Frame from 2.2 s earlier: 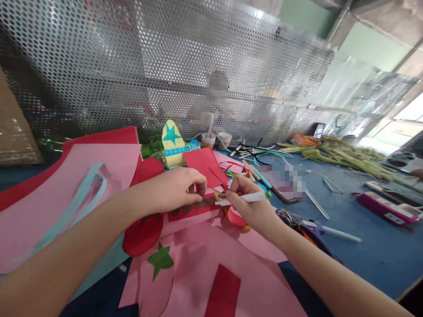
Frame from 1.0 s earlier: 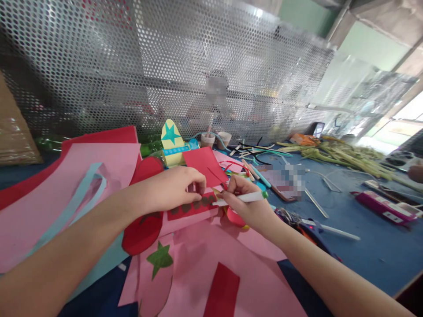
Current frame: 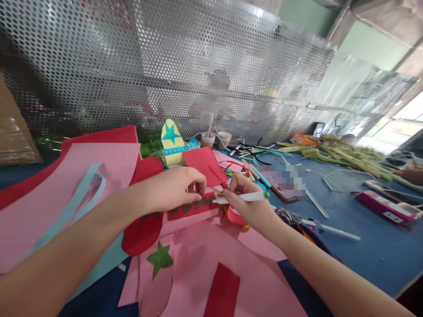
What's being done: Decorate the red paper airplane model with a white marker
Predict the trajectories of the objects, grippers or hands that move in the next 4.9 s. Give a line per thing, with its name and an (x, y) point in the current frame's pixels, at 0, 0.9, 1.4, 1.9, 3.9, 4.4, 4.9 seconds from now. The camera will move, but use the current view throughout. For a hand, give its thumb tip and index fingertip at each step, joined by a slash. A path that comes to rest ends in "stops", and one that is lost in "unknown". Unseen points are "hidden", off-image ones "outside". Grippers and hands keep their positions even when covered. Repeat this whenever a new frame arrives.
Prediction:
red and pink paper airplane model: (184, 211) (184, 212) (184, 212) (184, 211) (190, 205) (177, 162) (197, 188)
white marker with green end: (241, 198) (241, 198) (243, 197) (242, 197) (257, 167) (254, 151) (235, 169)
left hand: (196, 196)/(199, 198) (196, 197)/(200, 198) (196, 197)/(200, 198) (196, 197)/(200, 198) (202, 225)/(193, 199) (189, 161)/(172, 138) (205, 146)/(215, 167)
right hand: (221, 190)/(234, 196) (221, 190)/(234, 197) (222, 190)/(234, 195) (223, 190)/(234, 196) (256, 159)/(258, 166) (261, 151)/(261, 159) (247, 161)/(245, 166)

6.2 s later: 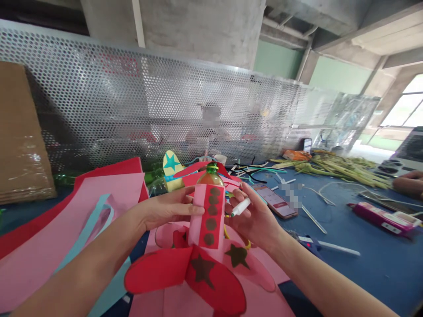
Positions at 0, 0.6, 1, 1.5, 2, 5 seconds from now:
white marker with green end: (241, 208) (239, 209) (241, 196) (250, 226) (254, 234) (240, 190)
left hand: (209, 212)/(214, 189) (210, 212)/(216, 188) (208, 204)/(211, 186) (206, 201)/(210, 185) (207, 201)/(208, 185) unknown
right hand: (242, 182)/(243, 201) (241, 184)/(241, 200) (257, 175)/(243, 192) (227, 216)/(241, 226) (228, 222)/(242, 233) (237, 190)/(237, 186)

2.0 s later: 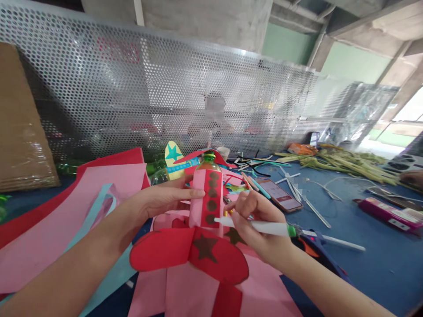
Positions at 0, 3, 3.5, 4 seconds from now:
white marker with green end: (259, 226) (243, 181) (243, 185) (241, 187)
right hand: (231, 214)/(246, 225) (241, 182)/(241, 178) (239, 186)/(240, 181) (237, 188)/(238, 182)

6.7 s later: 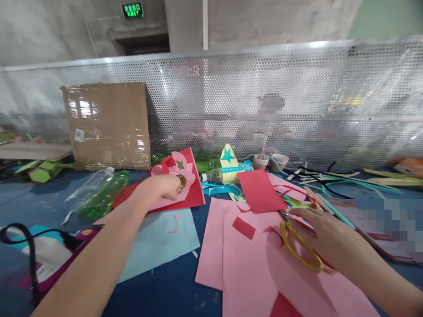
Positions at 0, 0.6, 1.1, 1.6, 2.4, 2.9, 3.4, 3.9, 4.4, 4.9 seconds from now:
green plastic bottle: (208, 166) (208, 166) (208, 166) (219, 165) (259, 163) (271, 178) (253, 186) stops
large red paper rectangle: (260, 191) (260, 191) (260, 191) (260, 191) (260, 191) (267, 198) (266, 195) (275, 189) stops
small red paper scrap: (244, 228) (244, 228) (244, 228) (244, 228) (244, 228) (244, 228) (236, 208) (231, 204) (227, 200) (222, 196)
right hand: (290, 219)/(286, 216) (287, 224)/(283, 226) (282, 224)/(277, 226) (281, 221)/(275, 224) (273, 220)/(288, 180) (279, 197)/(277, 176) (264, 198)/(257, 176) (258, 213)/(250, 208) (264, 221)/(253, 215) (278, 219)/(269, 218)

